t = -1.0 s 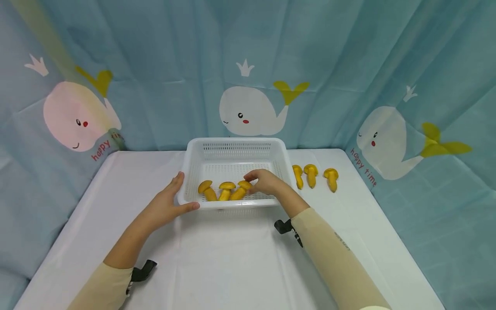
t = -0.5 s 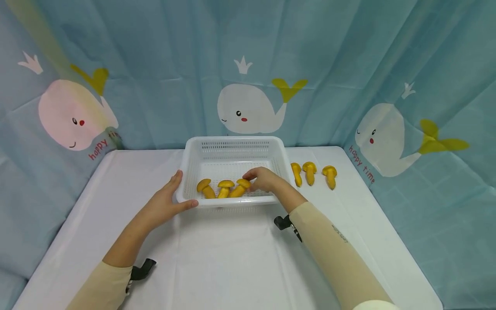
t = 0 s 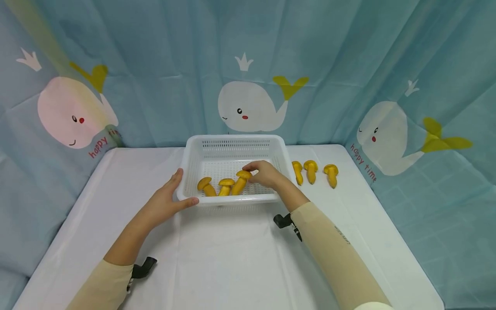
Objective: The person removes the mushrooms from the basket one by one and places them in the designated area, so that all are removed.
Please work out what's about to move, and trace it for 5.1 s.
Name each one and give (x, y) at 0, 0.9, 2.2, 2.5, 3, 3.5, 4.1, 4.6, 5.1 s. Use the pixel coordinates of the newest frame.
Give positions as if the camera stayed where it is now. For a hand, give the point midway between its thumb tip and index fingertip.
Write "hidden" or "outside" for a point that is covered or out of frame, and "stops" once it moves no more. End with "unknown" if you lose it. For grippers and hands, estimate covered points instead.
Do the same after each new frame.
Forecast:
yellow mushroom: (241, 182) (256, 169) (312, 192) (311, 196) stops
right hand: (240, 175) (254, 162) (307, 185) (306, 189) (303, 193) (306, 187) (292, 160) (243, 161) (221, 172)

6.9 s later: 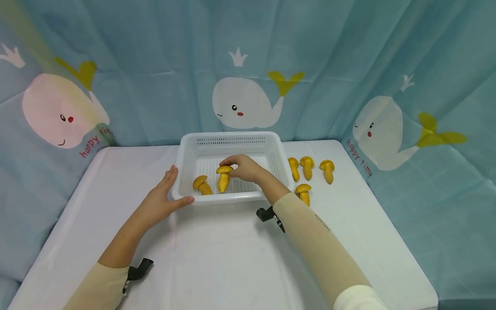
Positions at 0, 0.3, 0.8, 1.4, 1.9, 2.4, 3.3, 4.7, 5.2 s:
yellow mushroom: (224, 177) (223, 175) (228, 173) (251, 169) (275, 175) (290, 180) (319, 187) (321, 194) (321, 194)
right hand: (218, 170) (216, 168) (222, 165) (246, 160) (272, 166) (286, 172) (315, 180) (317, 180) (313, 169)

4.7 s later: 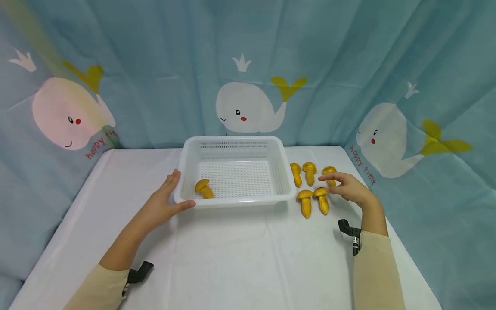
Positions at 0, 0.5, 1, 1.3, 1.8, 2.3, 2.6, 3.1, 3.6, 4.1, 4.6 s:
right hand: (318, 185) (315, 175) (296, 165) (278, 161) (246, 162) (220, 167) (204, 175) (193, 183) (197, 181) (195, 185) (198, 188)

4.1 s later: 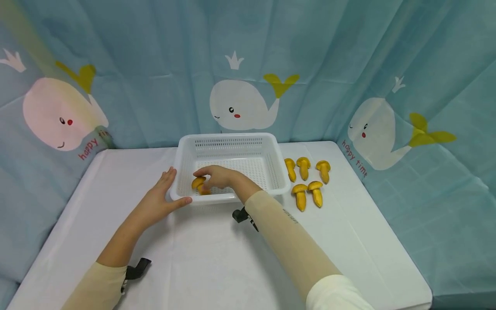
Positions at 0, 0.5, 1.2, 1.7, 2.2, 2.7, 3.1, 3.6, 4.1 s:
yellow mushroom: (200, 185) (202, 187) (202, 186) (203, 180) (203, 169) (210, 172) (223, 171) (245, 178) (272, 180)
right hand: (191, 183) (194, 186) (194, 183) (195, 172) (196, 160) (202, 163) (215, 162) (238, 168) (266, 171)

